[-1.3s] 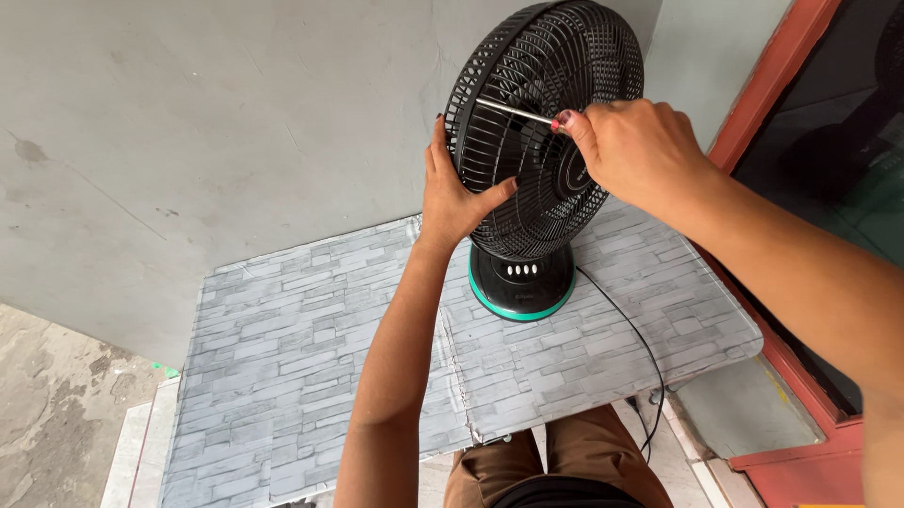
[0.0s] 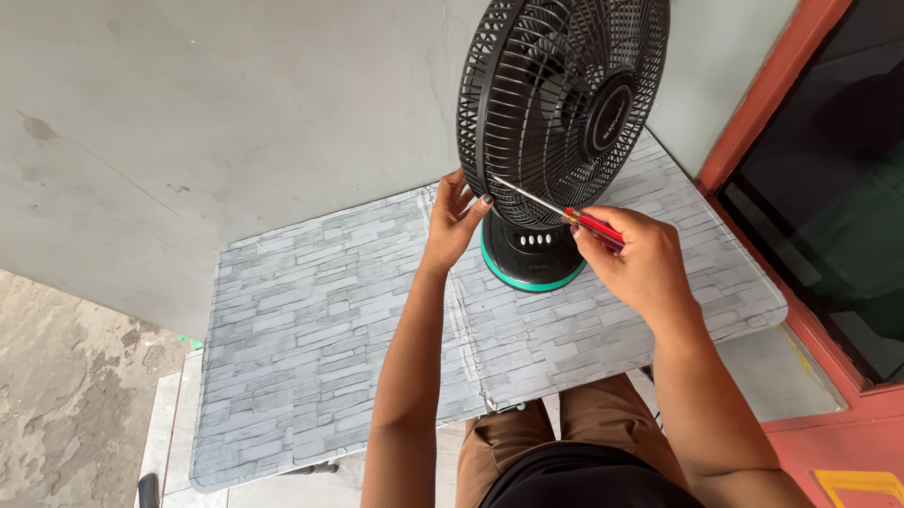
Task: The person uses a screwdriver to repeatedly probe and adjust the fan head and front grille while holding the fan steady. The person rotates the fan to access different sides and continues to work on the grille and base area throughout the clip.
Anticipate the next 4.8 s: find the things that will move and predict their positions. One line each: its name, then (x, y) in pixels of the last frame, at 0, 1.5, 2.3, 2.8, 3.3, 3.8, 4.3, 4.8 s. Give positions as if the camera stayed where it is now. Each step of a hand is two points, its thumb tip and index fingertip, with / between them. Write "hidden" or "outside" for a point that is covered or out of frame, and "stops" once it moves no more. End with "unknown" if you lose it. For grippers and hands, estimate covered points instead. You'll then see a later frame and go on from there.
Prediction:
red-handled screwdriver: (565, 212) (559, 190) (548, 192) (545, 188) (544, 189) (545, 190) (541, 192) (585, 222)
left hand: (490, 199)/(470, 168) (492, 203)/(462, 156) (488, 199)/(458, 156) (483, 199)/(455, 157) (482, 199)/(455, 157) (483, 201)/(456, 158) (480, 200)/(456, 158) (499, 212)/(453, 150)
right hand: (576, 232)/(579, 212) (582, 206)/(602, 193) (572, 211)/(595, 200) (571, 210)/(597, 191) (568, 205)/(594, 196) (565, 224)/(588, 187) (553, 212)/(589, 206) (608, 245)/(624, 231)

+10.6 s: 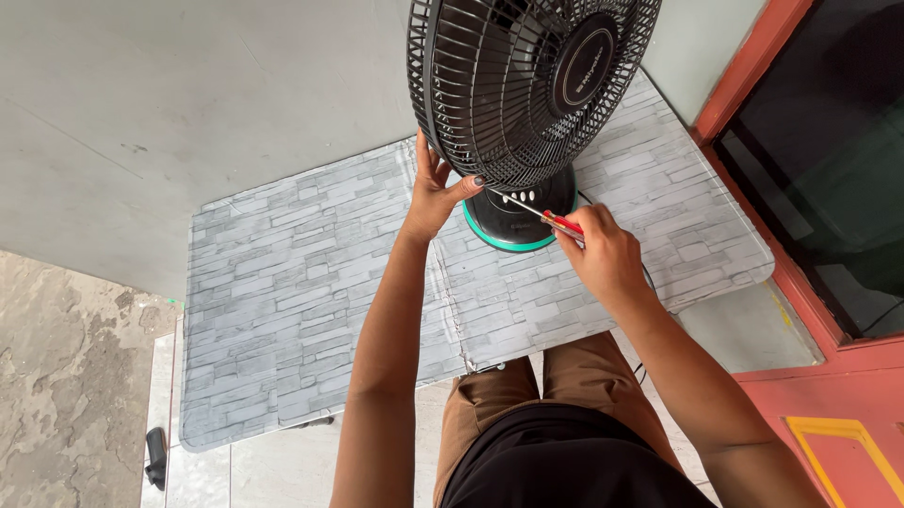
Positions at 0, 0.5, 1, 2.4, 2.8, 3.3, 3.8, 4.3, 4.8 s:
black table fan: (528, 102) (530, 96) (532, 99) (498, 100) (517, 97) (521, 100) (518, 101) (513, 100) (509, 103)
red-handled screwdriver: (544, 216) (550, 219) (611, 246) (585, 247) (554, 228) (551, 223) (548, 224) stops
left hand: (484, 184)/(428, 117) (496, 191)/(424, 128) (534, 174)/(433, 151) (461, 176)/(447, 160) (479, 179)/(448, 163) (481, 181)/(447, 162) (484, 181)/(448, 163) (482, 182)/(446, 165) (491, 179)/(476, 160)
right hand: (558, 232)/(574, 227) (561, 234)/(576, 236) (622, 263)/(632, 263) (594, 266)/(602, 261) (561, 246)/(570, 247) (556, 238)/(564, 243) (549, 243)/(563, 246) (557, 232)/(538, 248) (550, 252)/(558, 250)

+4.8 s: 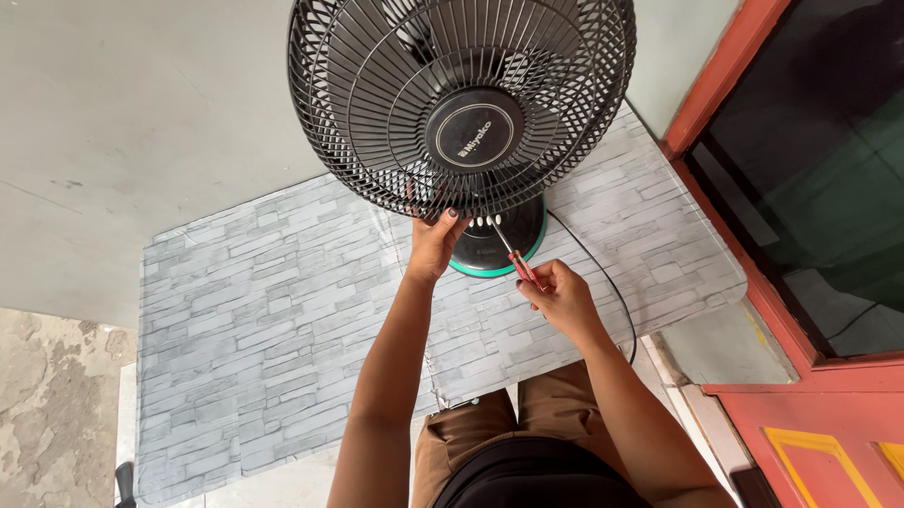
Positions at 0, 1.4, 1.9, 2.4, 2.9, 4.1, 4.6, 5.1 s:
black table fan: (469, 126) (474, 128) (471, 127) (463, 134) (479, 153) (526, 234) stops
red-handled screwdriver: (514, 255) (514, 260) (508, 256) (543, 269) (594, 282) (620, 343) (631, 346) (596, 275)
left hand: (454, 209)/(438, 186) (455, 211)/(431, 187) (456, 213)/(423, 189) (424, 204)/(395, 186) (405, 208)/(389, 199) (458, 316)/(463, 311) (472, 287)/(476, 284) (438, 213)/(445, 208)
right hand: (521, 284)/(530, 281) (518, 280)/(513, 281) (525, 273)/(512, 278) (565, 291)/(550, 289) (615, 307)/(597, 298) (642, 379)/(622, 362) (653, 383)/(633, 365) (615, 305)/(597, 294)

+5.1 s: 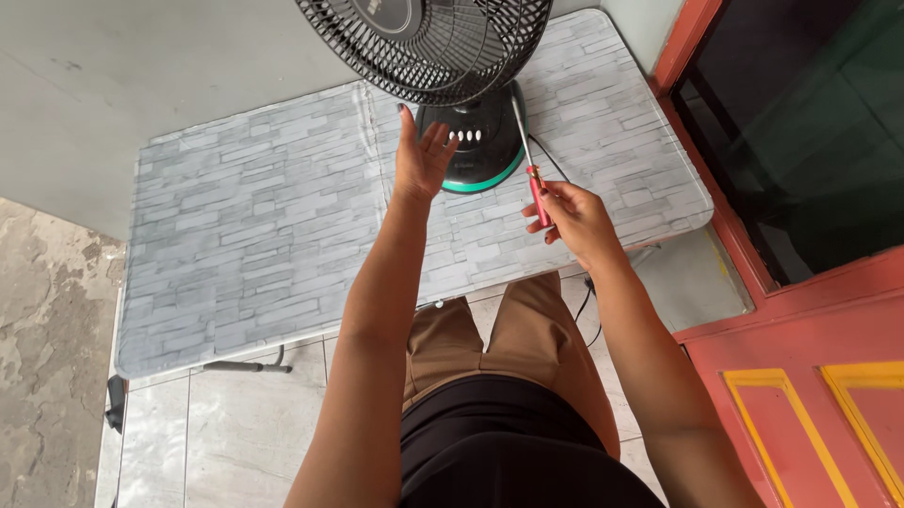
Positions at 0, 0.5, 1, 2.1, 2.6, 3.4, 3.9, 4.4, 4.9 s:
black table fan: (439, 56) (434, 38) (433, 33) (433, 30) (431, 34) (421, 15) (419, 18) (420, 3) outside
red-handled screwdriver: (531, 167) (520, 140) (539, 118) (536, 123) (537, 118) (526, 119) (533, 117) (536, 122) (560, 166)
left hand: (402, 115)/(415, 123) (420, 99)/(427, 96) (439, 95)/(442, 98) (421, 62)/(445, 76) (426, 62)/(451, 76) (431, 67)/(461, 82) (433, 69)/(461, 84) (442, 81)/(445, 108) (466, 108)/(459, 122)
right hand: (544, 193)/(533, 188) (535, 161)/(523, 161) (553, 134)/(539, 139) (552, 143)/(538, 148) (550, 134)/(537, 141) (537, 142)/(525, 142) (540, 141)/(537, 146) (539, 146)/(549, 147) (565, 165)/(558, 171)

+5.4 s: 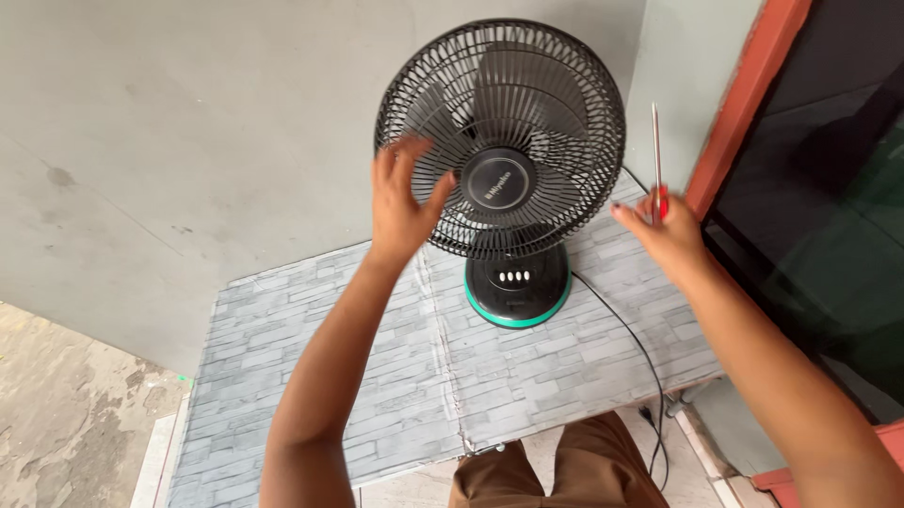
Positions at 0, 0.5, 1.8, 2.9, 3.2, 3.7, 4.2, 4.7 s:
black table fan: (501, 164) (503, 167) (498, 159) (498, 192) (491, 192) (483, 183) (484, 179) (497, 188)
red-handled screwdriver: (658, 176) (627, 108) (645, 149) (638, 161) (586, 178) (573, 152) (554, 153) (612, 158)
left hand: (449, 181)/(426, 147) (468, 92)/(401, 31) (493, 119)/(427, 62) (500, 195)/(436, 124) (498, 201)/(471, 90) (518, 173)/(474, 86) (521, 172)/(473, 86) (499, 177)/(463, 86)
right hand: (616, 210)/(647, 220) (579, 167)/(616, 142) (589, 193)/(623, 135) (645, 191)/(659, 185) (605, 200)/(611, 188) (588, 173)/(600, 162) (573, 184)/(603, 172) (618, 198)/(641, 174)

